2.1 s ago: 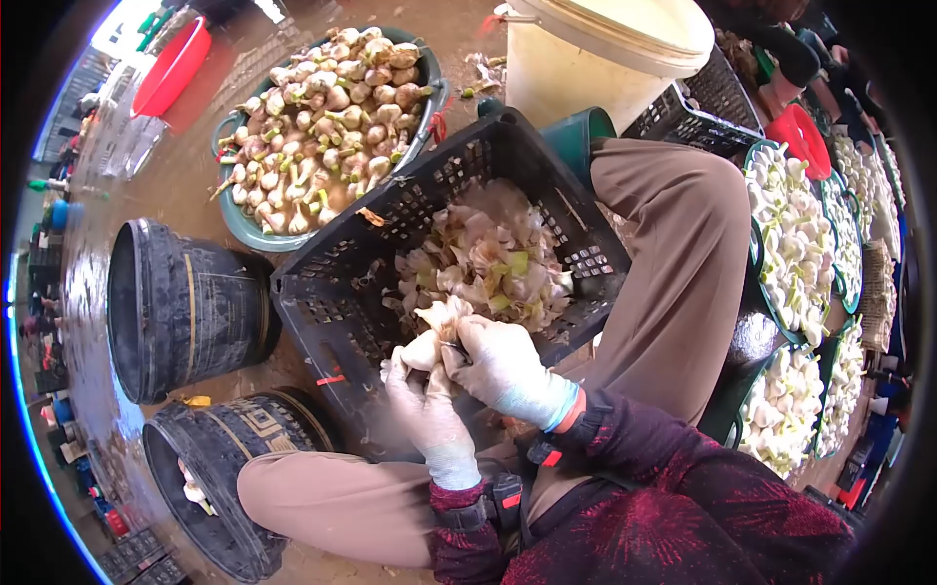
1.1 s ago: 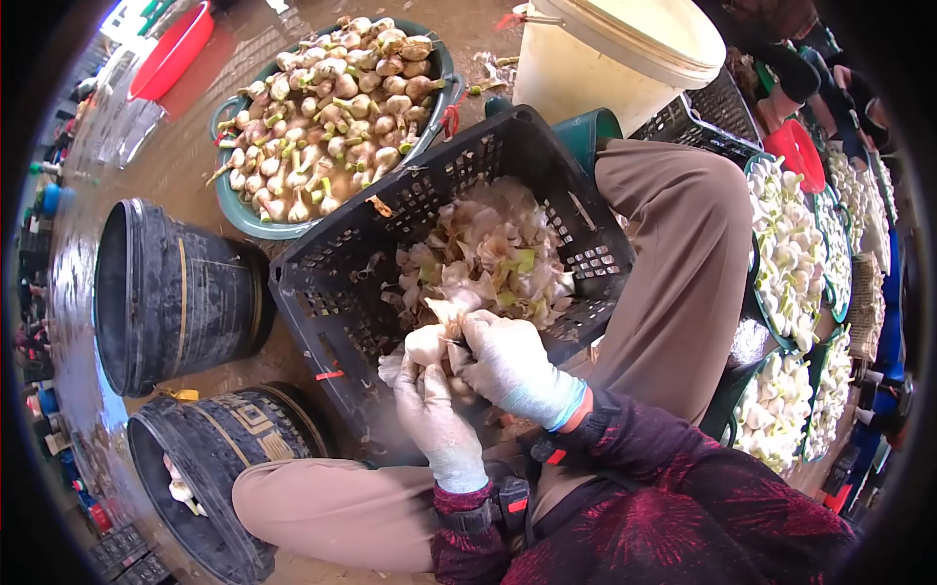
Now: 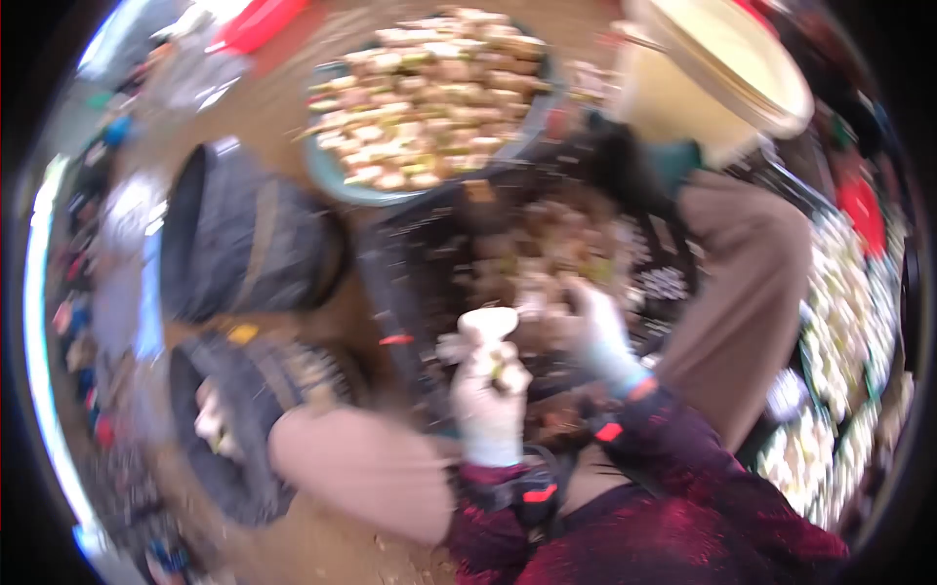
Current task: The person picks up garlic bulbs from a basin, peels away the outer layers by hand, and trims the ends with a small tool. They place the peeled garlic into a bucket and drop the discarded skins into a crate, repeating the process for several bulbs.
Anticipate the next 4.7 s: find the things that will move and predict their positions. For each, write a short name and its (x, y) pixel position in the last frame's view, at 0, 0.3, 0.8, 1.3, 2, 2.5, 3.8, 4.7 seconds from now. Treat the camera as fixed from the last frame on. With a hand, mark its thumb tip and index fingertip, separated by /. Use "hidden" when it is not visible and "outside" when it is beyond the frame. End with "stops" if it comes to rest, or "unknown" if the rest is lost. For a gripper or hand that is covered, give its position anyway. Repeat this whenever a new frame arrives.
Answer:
garlic bulb: (488, 325) (411, 335) hidden hidden hidden hidden hidden hidden
garlic bulb: hidden hidden hidden (514, 56) (519, 55) (454, 91) (492, 341) (517, 349)
left hand: (475, 347)/(480, 336) (400, 359)/(419, 345) (324, 115)/(327, 111) (449, 58)/(436, 51) (528, 53)/(516, 32) (472, 113)/(461, 86) (488, 311)/(510, 313) (526, 349)/(519, 333)
right hand: (548, 309)/(553, 290) (545, 317)/(544, 290) (551, 313)/(560, 312) (548, 283)/(549, 271) (551, 269)/(551, 270) (561, 272)/(566, 274) (546, 355)/(534, 328) (542, 336)/(529, 332)

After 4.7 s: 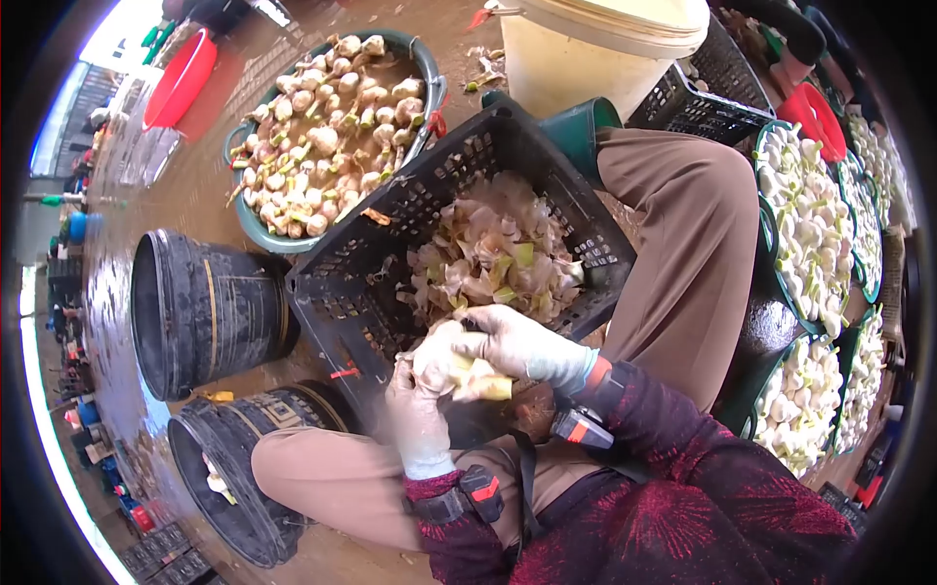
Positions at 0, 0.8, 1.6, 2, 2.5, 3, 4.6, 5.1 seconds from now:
garlic bulb: (447, 358) (409, 359) (413, 337) (424, 340) (233, 405) hidden hidden hidden
small dark-handled knife: (470, 325) (443, 344) (502, 270) (469, 277) hidden hidden hidden hidden
left hand: (437, 363)/(436, 346) (395, 378)/(380, 349) (405, 367)/(410, 348) (410, 361)/(429, 354) (235, 447)/(244, 411) (306, 141)/(296, 132) (420, 310)/(439, 339) (416, 313)/(442, 342)
right hand: (453, 346)/(444, 342) (424, 362)/(440, 344) (479, 268)/(485, 273) (443, 290)/(455, 285) (446, 319)/(458, 314) (458, 329)/(470, 322) (458, 366)/(443, 353) (471, 360)/(471, 354)

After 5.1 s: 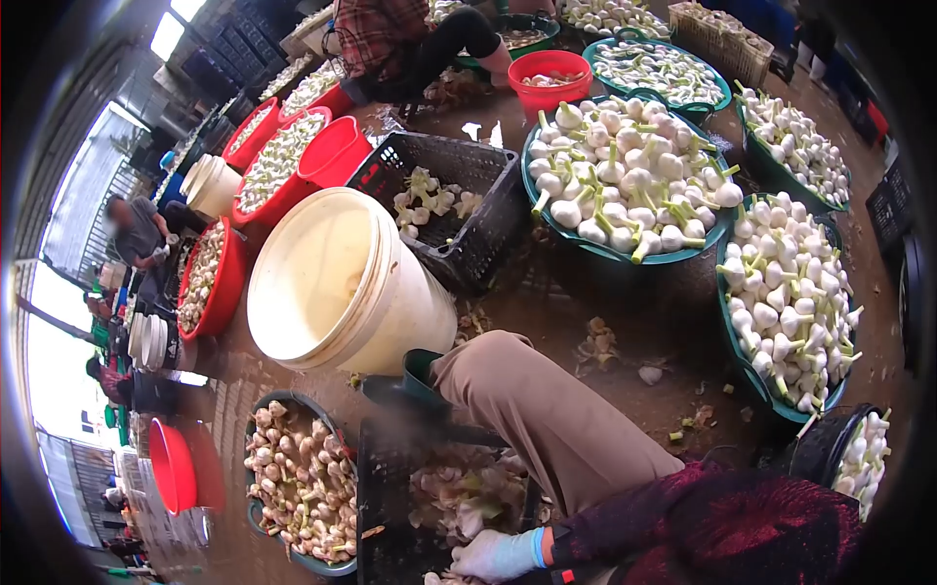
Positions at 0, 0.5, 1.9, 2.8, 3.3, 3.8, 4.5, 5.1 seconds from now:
garlic bulb: (447, 579) (448, 582) outside (446, 563) (449, 582) outside hidden hidden
small dark-handled knife: hidden hidden (451, 570) (457, 545) (447, 511) hidden hidden hidden
left hand: (423, 576)/(455, 577) (427, 567)/(457, 574) outside (451, 574)/(440, 564) outside/(448, 578) outside (295, 520)/(293, 514) (305, 461)/(296, 460)
right hand: (470, 580)/(471, 574) (472, 578)/(467, 572) outside/(443, 568) (458, 551)/(458, 542) (435, 529)/(442, 518) (466, 570)/(468, 563) (459, 553)/(455, 542) (439, 542)/(437, 529)

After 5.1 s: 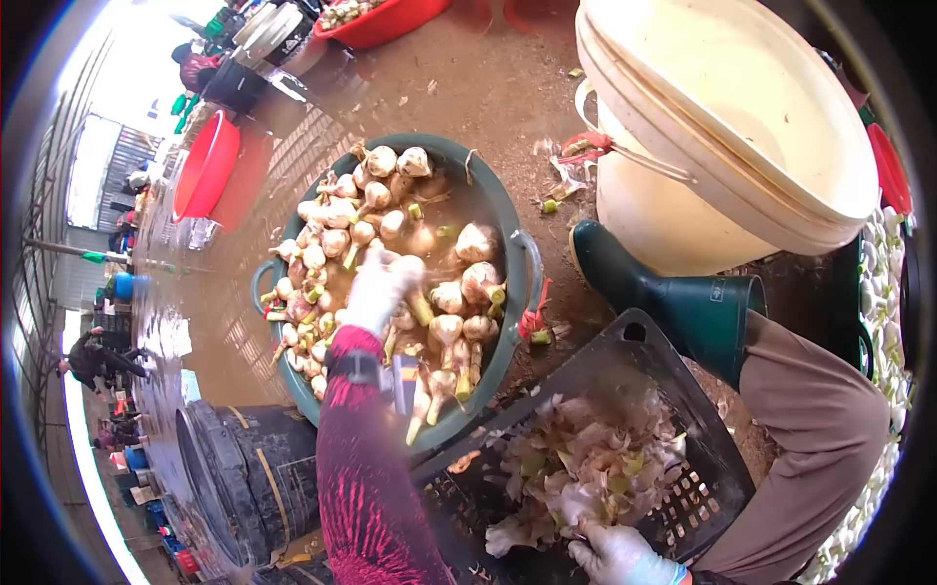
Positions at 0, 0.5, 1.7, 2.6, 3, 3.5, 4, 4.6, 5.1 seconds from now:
garlic bulb: (406, 273) (493, 571) outside outside (538, 579) (546, 578) (546, 567) outside outside
small dark-handled knife: hidden hidden hidden hidden (581, 580) (584, 573) (626, 519) hidden hidden
left hand: (415, 274)/(394, 258) (497, 562)/(504, 566) outside/(529, 584) outside outside/(533, 565) outside/(549, 572) outside/(544, 575) outside outside
right hand: (572, 549)/(573, 522) outside/(544, 568) outside (636, 513)/(623, 496) outside/(575, 575) (573, 582)/(587, 563) (601, 535)/(597, 522) outside (578, 573)/(577, 562)

